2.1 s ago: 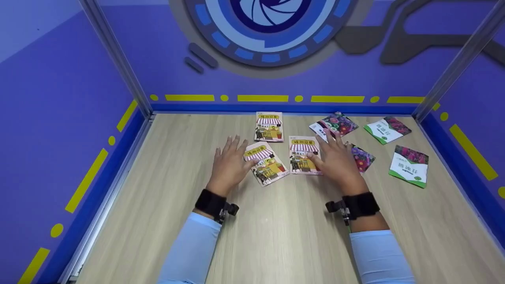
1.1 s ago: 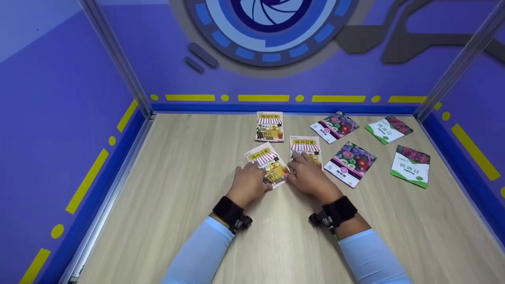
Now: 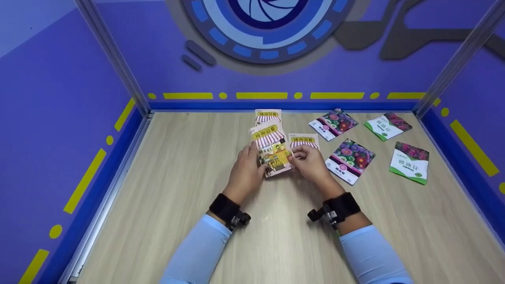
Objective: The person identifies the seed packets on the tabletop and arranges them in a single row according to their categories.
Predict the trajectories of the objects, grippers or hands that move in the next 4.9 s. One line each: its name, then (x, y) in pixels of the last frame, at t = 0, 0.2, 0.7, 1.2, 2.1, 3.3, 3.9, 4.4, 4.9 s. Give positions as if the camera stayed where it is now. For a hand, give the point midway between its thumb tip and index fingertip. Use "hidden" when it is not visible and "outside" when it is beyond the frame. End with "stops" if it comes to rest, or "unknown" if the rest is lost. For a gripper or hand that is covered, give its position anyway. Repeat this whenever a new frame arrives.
yellow seed packet with striped awning: (273, 148) (275, 139) (276, 136) (276, 135) (225, 130) (191, 137) stops
left hand: (264, 156) (262, 153) (268, 156) (266, 154) (217, 145) (177, 149) (188, 142) (261, 146) (275, 149)
right hand: (292, 159) (294, 156) (294, 155) (294, 155) (311, 153) (310, 162) stops

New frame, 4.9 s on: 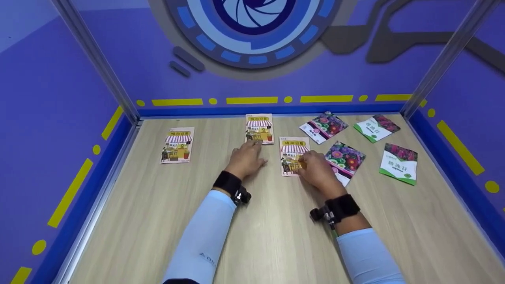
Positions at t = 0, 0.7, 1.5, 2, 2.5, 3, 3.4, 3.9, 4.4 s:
yellow seed packet with striped awning: (259, 129) (247, 143) (231, 149) (213, 145) (208, 145) stops
yellow seed packet with striped awning: (295, 156) (295, 156) (295, 156) (295, 156) (295, 156) (295, 156) (295, 156) (288, 156) (271, 164)
left hand: (266, 154) (252, 163) (235, 166) (220, 165) (216, 164) (214, 163) (218, 160) (257, 170) (271, 184)
right hand: (300, 169) (300, 169) (300, 169) (300, 169) (300, 169) (301, 169) (301, 169) (294, 169) (277, 177)

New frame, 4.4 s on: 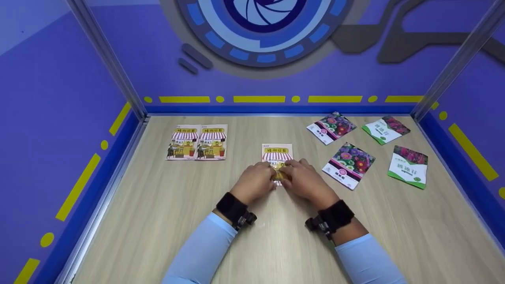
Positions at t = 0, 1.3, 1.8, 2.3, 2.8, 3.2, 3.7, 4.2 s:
yellow seed packet with striped awning: (277, 163) (257, 150) (245, 141) (242, 140) stops
purple and white flower seed packet: (331, 128) (331, 128) (331, 128) (331, 128) (331, 128) (331, 128) (332, 129) (309, 135)
left hand: (277, 184) (256, 168) (247, 159) (244, 157) (242, 158) (249, 160) (266, 162) (270, 165)
right hand: (284, 178) (287, 186) (287, 186) (294, 172) (308, 164) (317, 151) (317, 151) (308, 159)

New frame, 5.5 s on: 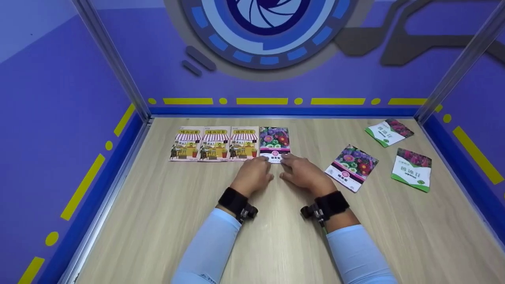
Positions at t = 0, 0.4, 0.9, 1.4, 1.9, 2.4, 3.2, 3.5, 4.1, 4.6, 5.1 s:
purple and white flower seed packet: (351, 168) (351, 168) (351, 168) (351, 167) (348, 163) (335, 153) (309, 146) stops
left hand: (274, 175) (273, 176) (285, 173) (295, 182) (293, 185) (290, 184) (287, 180) (285, 179) (285, 180) (286, 180) (290, 178)
right hand: (283, 170) (288, 167) (329, 162) (349, 173) (345, 171) (336, 165) (311, 161) (310, 161) (308, 161) (308, 161) (312, 160)

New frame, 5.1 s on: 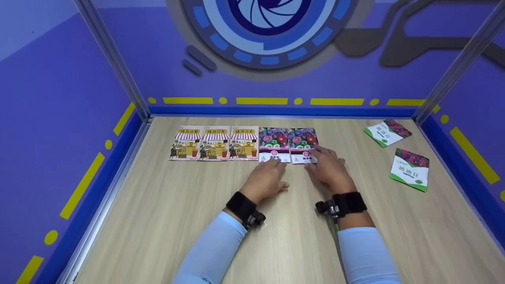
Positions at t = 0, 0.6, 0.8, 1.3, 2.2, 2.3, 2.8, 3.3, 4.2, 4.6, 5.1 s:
green and white seed packet: (387, 133) (387, 133) (387, 133) (388, 133) (347, 138) (344, 139) (337, 144) stops
right hand: (311, 160) (345, 152) (354, 148) (364, 148) (345, 154) (343, 155) (338, 159) (335, 159) (312, 164) (309, 164) (323, 157)

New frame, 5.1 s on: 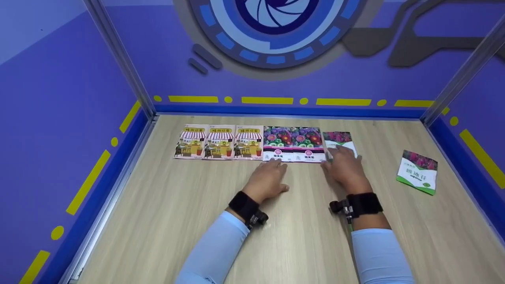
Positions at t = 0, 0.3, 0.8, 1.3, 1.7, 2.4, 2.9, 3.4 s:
green and white seed packet: (417, 172) (417, 172) (417, 172) (417, 172) (417, 172) (382, 153) (373, 149) (370, 147)
left hand: (290, 179) (290, 179) (293, 178) (302, 181) stops
right hand: (328, 158) (336, 159) (334, 160) (372, 160) (401, 172) (381, 167) (374, 166) (372, 166)

